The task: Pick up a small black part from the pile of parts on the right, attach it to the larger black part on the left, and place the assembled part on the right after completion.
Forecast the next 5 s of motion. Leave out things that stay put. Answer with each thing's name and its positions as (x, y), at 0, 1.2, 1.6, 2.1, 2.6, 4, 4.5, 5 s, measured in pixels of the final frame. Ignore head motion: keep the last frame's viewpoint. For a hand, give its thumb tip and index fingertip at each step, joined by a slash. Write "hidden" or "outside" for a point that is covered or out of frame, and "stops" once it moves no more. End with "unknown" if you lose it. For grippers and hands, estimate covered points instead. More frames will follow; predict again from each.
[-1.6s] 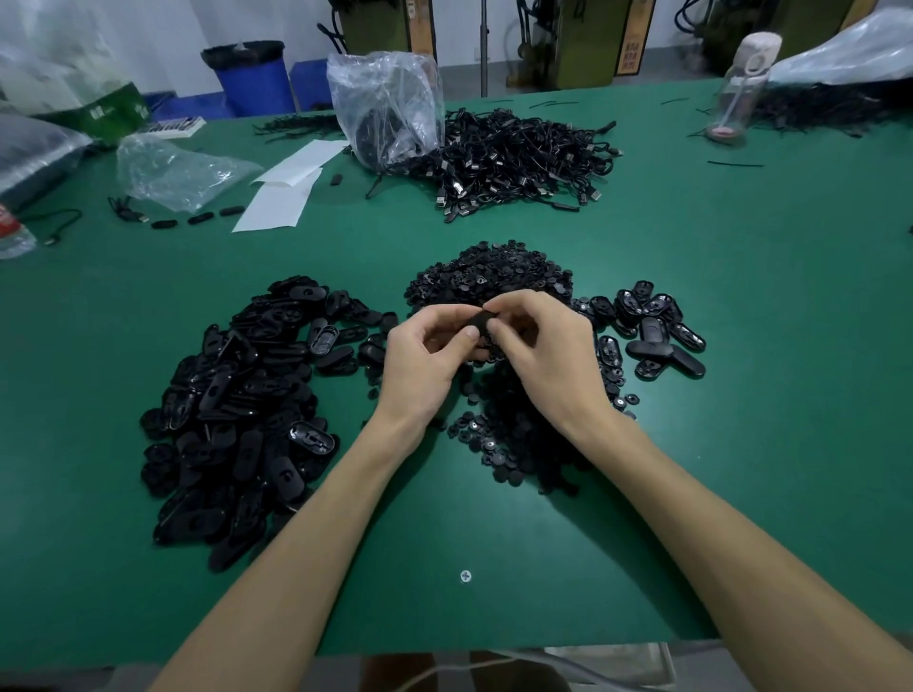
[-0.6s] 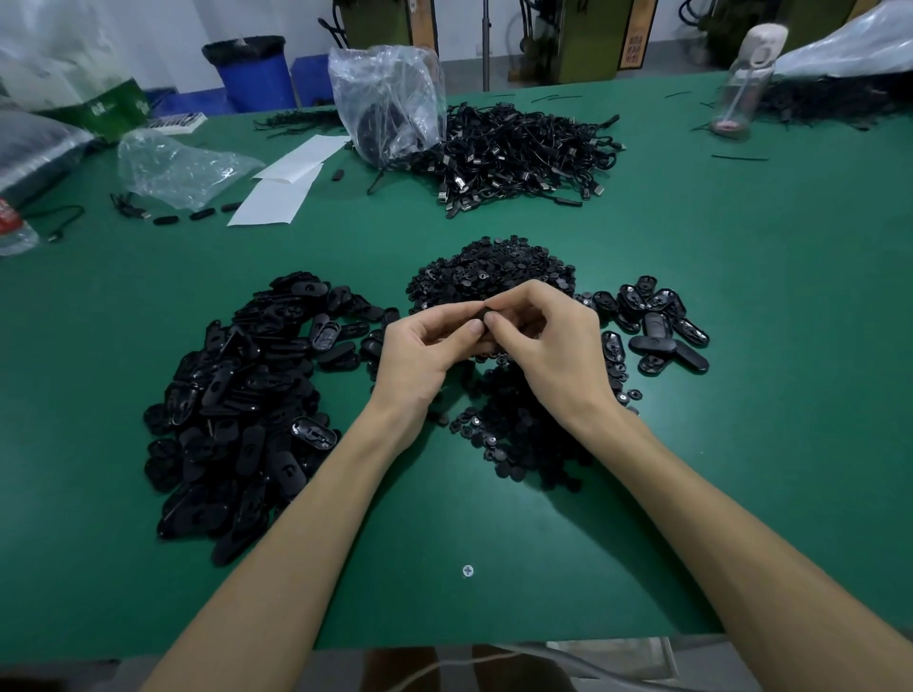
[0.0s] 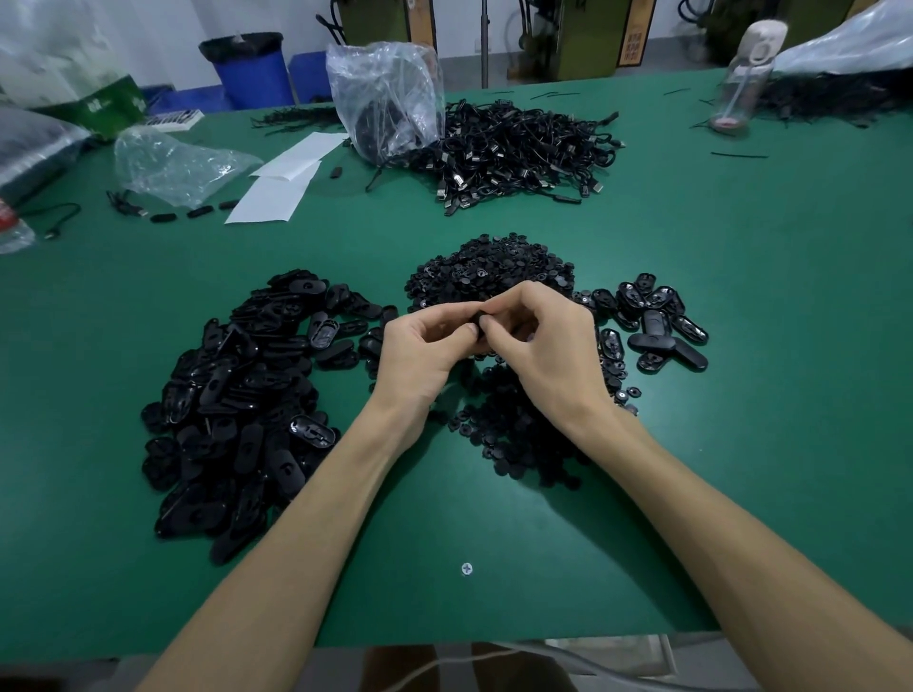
black oval plastic shell: (479, 320) (484, 320) (482, 324) (486, 321) (485, 322) (486, 319) (489, 315) (574, 316)
left hand: (478, 330)/(489, 310) (481, 333)/(485, 309) (480, 338)/(493, 312) (482, 336)/(482, 311) (484, 335)/(485, 313) (483, 334)/(486, 309) (480, 327)/(484, 308) (305, 290)/(302, 285)
right hand: (489, 321)/(486, 315) (493, 317)/(491, 313) (489, 324)/(491, 320) (494, 317)/(492, 312) (495, 318)/(493, 314) (496, 315)/(493, 311) (500, 309)/(498, 307) (672, 293)/(648, 288)

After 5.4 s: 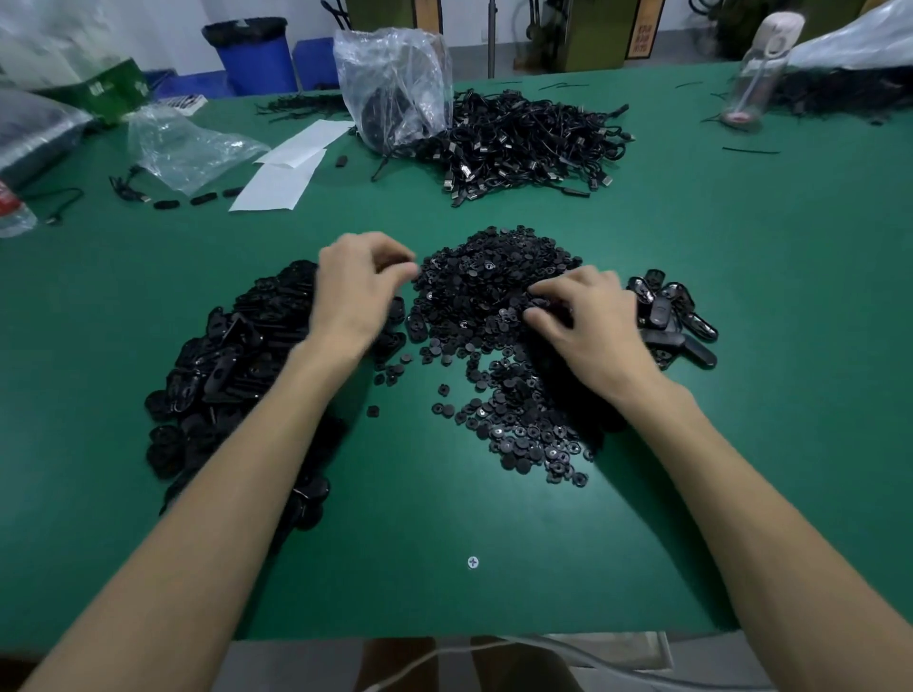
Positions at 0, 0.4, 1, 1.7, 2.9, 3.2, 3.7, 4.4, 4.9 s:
left hand: (413, 270)/(412, 259) (480, 306)/(486, 296) (475, 316)/(477, 289) (487, 306)/(487, 290) (499, 314)/(492, 302) (498, 313)/(493, 301) (486, 308)/(488, 304) (497, 316)/(495, 315) (482, 330)/(494, 319)
right hand: (525, 307)/(531, 287) (509, 320)/(508, 314) (519, 297)/(516, 288) (520, 300)/(510, 287) (517, 299)/(511, 294) (515, 298)/(511, 294) (505, 307)/(502, 302) (514, 297)/(507, 291) (500, 312)/(493, 306)

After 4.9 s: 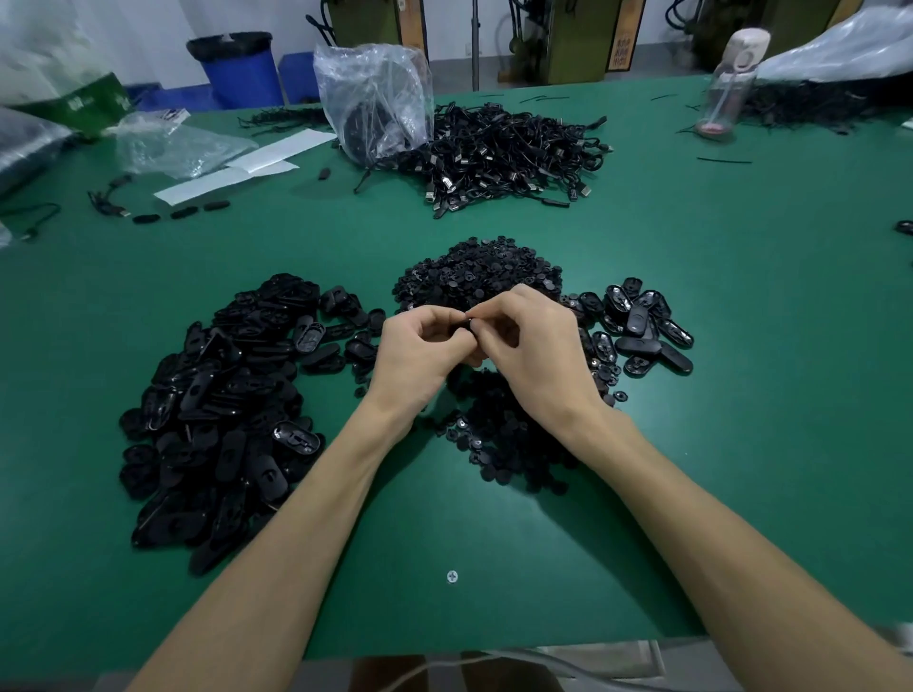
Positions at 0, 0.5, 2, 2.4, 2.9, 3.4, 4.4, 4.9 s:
black oval plastic shell: hidden hidden hidden (476, 317) (475, 308) (467, 307) (456, 304) (469, 305)
small black round button: hidden hidden hidden hidden hidden (491, 302) (475, 309) (492, 302)
left hand: (462, 341)/(473, 330) (475, 327)/(480, 319) (355, 305)/(369, 278) (456, 326)/(472, 310) (467, 320)/(474, 312) (456, 315)/(461, 310) (446, 304)/(454, 308) (454, 307)/(459, 311)
right hand: (479, 322)/(472, 317) (491, 310)/(487, 304) (515, 312)/(516, 313) (504, 309)/(491, 291) (494, 311)/(487, 296) (500, 303)/(494, 303) (483, 313)/(473, 297) (498, 305)/(495, 301)

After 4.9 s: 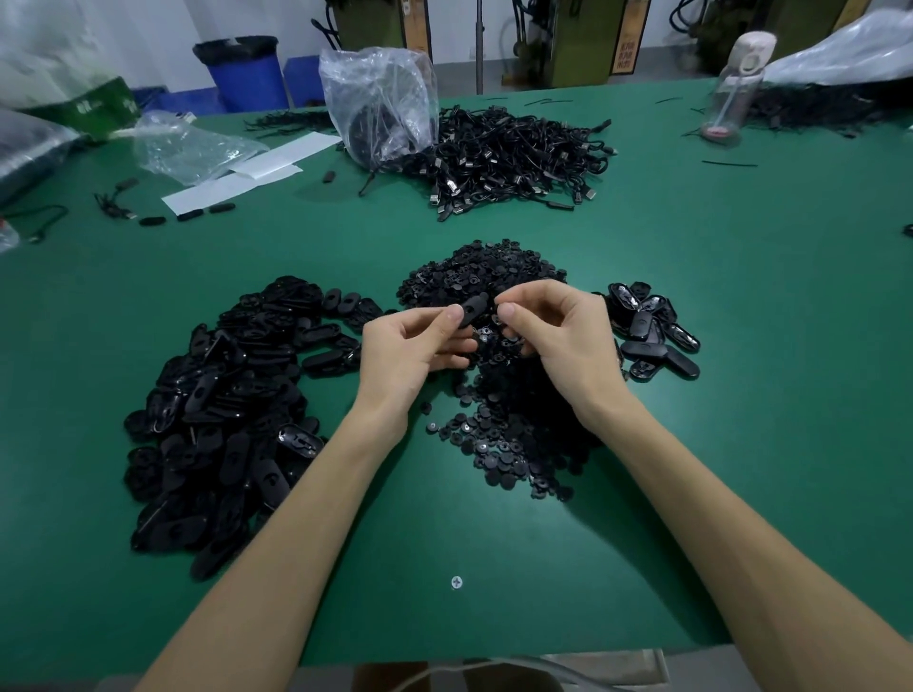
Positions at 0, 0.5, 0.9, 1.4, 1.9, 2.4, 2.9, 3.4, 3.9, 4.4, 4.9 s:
black oval plastic shell: (474, 308) (484, 324) (484, 322) (476, 309) (489, 320) (490, 317) (489, 317) (479, 321) (486, 320) (583, 275) hidden
left hand: (458, 310)/(464, 315) (480, 323)/(485, 323) (480, 324)/(486, 321) (475, 318)/(484, 321) (486, 331)/(487, 331) (484, 326)/(487, 331) (484, 324)/(487, 332) (477, 340)/(496, 342) (481, 329)/(487, 323) (350, 309)/(368, 279) (308, 337)/(301, 322)
right hand: (503, 309)/(500, 304) (497, 320)/(493, 315) (498, 316)/(493, 315) (501, 321)/(479, 310) (502, 307)/(496, 305) (503, 306)/(498, 307) (502, 304)/(499, 308) (492, 316)/(489, 314) (498, 305)/(494, 307) (598, 267)/(593, 263) (623, 302)/(615, 297)

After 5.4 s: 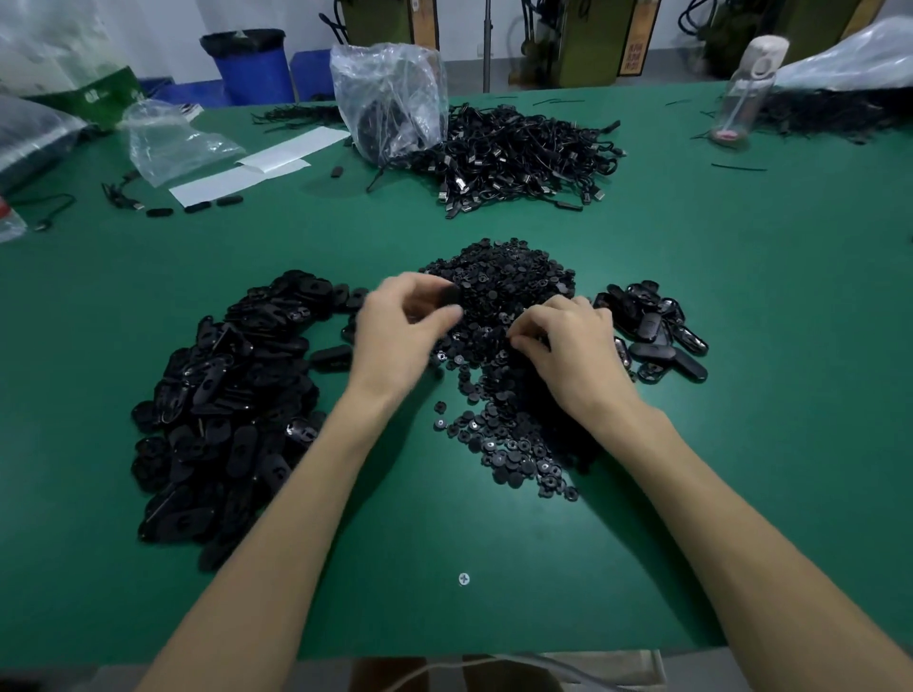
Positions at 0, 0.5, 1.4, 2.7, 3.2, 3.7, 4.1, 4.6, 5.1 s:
black oval plastic shell: (447, 297) (375, 299) (459, 301) (482, 297) (483, 301) (492, 315) (491, 322) (480, 309) (491, 320)
small black round button: hidden hidden hidden (505, 301) (497, 307) (500, 314) (497, 318) hidden hidden
left hand: (456, 314)/(452, 288) (376, 304)/(364, 285) (456, 312)/(460, 306) (486, 318)/(480, 320) (479, 322)/(483, 314) (483, 327)/(485, 323) (487, 332)/(492, 323) (476, 315)/(486, 315) (487, 329)/(490, 331)
right hand: (514, 331)/(511, 328) (527, 323)/(526, 307) (531, 317)/(528, 322) (513, 308)/(511, 300) (503, 317)/(501, 311) (507, 322)/(508, 318) (508, 323)/(503, 319) (512, 323)/(483, 306) (507, 308)/(499, 309)

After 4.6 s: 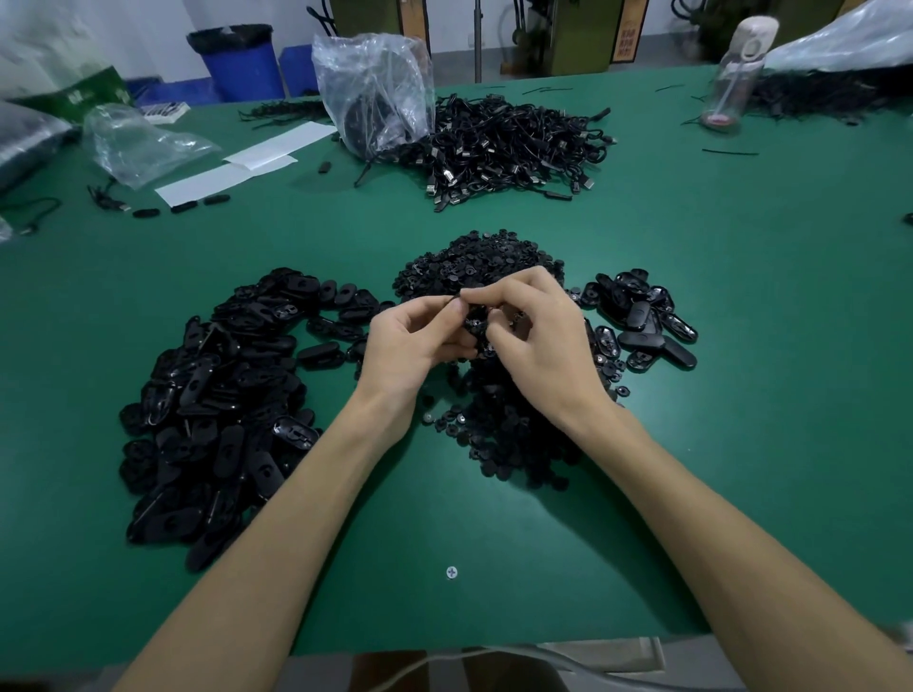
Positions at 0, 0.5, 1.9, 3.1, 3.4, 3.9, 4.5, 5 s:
black oval plastic shell: hidden hidden hidden (478, 314) (476, 312) (475, 303) (465, 310) (454, 303)
small black round button: hidden hidden hidden hidden (507, 295) (499, 297) (484, 291) (482, 290)
left hand: (461, 307)/(472, 308) (473, 321)/(477, 324) (299, 339)/(310, 298) (467, 321)/(472, 316) (463, 324)/(470, 304) (473, 319)/(467, 307) (477, 325)/(472, 301) (436, 298)/(436, 301)
right hand: (497, 315)/(467, 298) (492, 300)/(485, 301) (630, 274)/(626, 276) (505, 294)/(504, 295) (515, 295)/(509, 289) (502, 302)/(502, 299) (493, 296)/(489, 294) (494, 298)/(483, 284)

